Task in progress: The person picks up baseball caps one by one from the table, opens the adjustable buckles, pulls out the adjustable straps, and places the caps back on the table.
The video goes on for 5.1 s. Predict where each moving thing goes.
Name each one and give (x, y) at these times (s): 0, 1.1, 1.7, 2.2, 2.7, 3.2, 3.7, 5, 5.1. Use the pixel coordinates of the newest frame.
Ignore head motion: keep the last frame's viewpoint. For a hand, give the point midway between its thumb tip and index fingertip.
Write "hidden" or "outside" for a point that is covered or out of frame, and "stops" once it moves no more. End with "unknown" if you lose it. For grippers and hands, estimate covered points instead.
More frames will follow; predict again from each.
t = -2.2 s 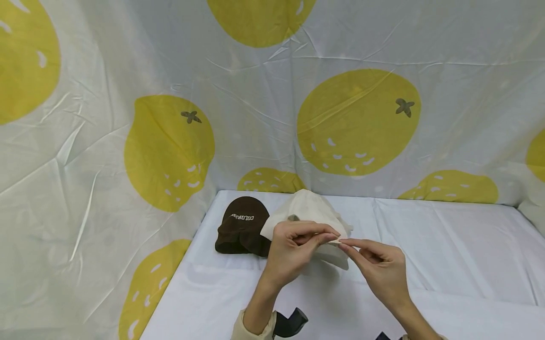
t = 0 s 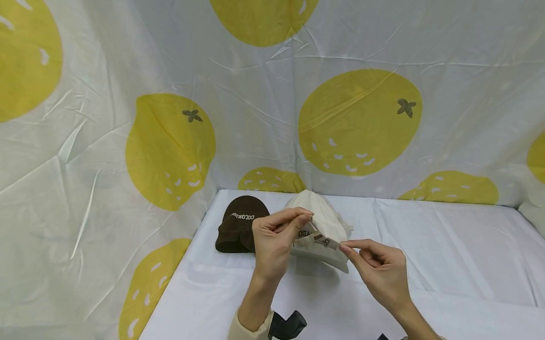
left hand: (306, 217) (302, 216) (284, 209) (260, 204) (264, 207) (271, 210) (290, 221) (311, 236) (312, 235)
right hand: (338, 251) (337, 253) (339, 253) (337, 252) (339, 250) (339, 249) (341, 248) (354, 235) (355, 235)

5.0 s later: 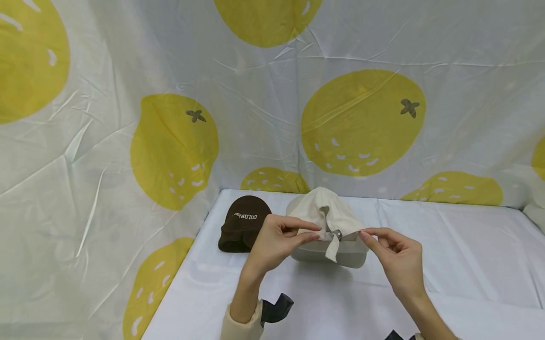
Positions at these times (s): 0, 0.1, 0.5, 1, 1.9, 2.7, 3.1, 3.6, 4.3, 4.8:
cream COLORADO baseball cap: (328, 229) (328, 229) (335, 228) (339, 228) (339, 228) (339, 235) (343, 252) (337, 245) (344, 257) (345, 258)
left hand: (314, 235) (315, 234) (328, 235) (338, 237) (334, 225) (328, 218) (325, 218) (331, 223) (334, 225) (336, 225)
right hand: (357, 235) (359, 234) (368, 230) (373, 228) (372, 230) (366, 231) (366, 233) (360, 235) stops

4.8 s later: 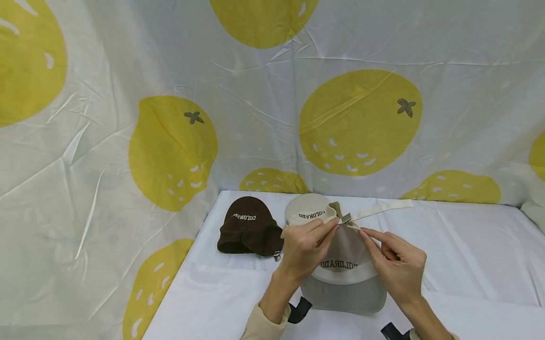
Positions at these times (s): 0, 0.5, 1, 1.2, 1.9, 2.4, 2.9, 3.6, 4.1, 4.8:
left hand: (334, 225) (337, 228) (337, 230) (339, 231) (343, 234) (346, 236) (342, 235) (328, 228) (321, 224) (313, 220)
right hand: (358, 235) (356, 234) (359, 236) (361, 238) (360, 240) (362, 241) (370, 235) (380, 228) (382, 228) (385, 226)

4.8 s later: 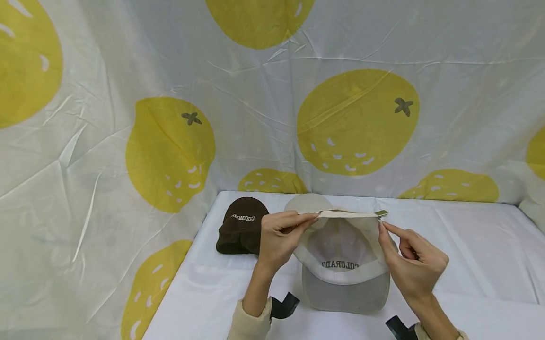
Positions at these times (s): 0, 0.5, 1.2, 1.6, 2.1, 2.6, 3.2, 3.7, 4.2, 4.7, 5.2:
cream COLORADO baseball cap: (344, 261) (344, 261) (344, 261) (343, 262) (342, 259) (342, 259) (341, 260) (341, 261) (340, 262) (342, 262) (351, 271)
right hand: (382, 226) (381, 224) (383, 224) (386, 223) (375, 227) (371, 230) (366, 233) (363, 236) (357, 251) (356, 270) (359, 281)

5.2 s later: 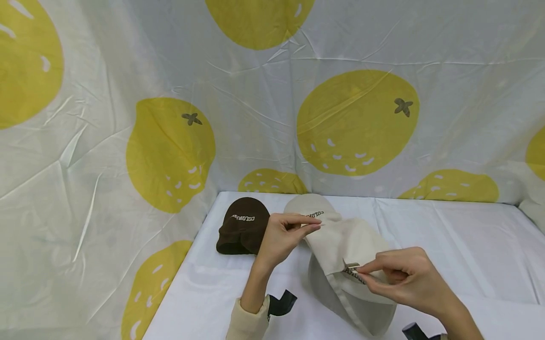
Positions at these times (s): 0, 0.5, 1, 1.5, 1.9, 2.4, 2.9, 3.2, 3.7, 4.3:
cream COLORADO baseball cap: (351, 271) (347, 274) (340, 276) (337, 278) (337, 279) (336, 279) (342, 282) (344, 282) stops
left hand: (314, 227) (318, 229) (321, 231) (324, 233) (324, 235) (321, 236) (323, 237) (323, 238) (324, 239) (325, 242)
right hand: (359, 281) (356, 302) (355, 328) (356, 335) outside (352, 329) (351, 277) (351, 255) (349, 251) (351, 250)

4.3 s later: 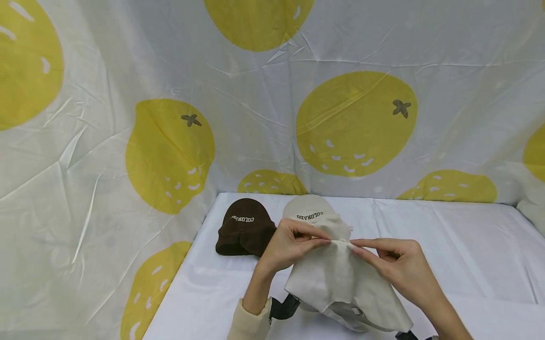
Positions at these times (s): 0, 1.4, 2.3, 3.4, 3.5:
cream COLORADO baseball cap: (345, 285) (352, 289) (406, 269) (411, 213) (412, 208)
left hand: (324, 243) (335, 250) (388, 238) (396, 184) (396, 178)
right hand: (349, 250) (361, 256) (417, 237) (416, 184) (416, 178)

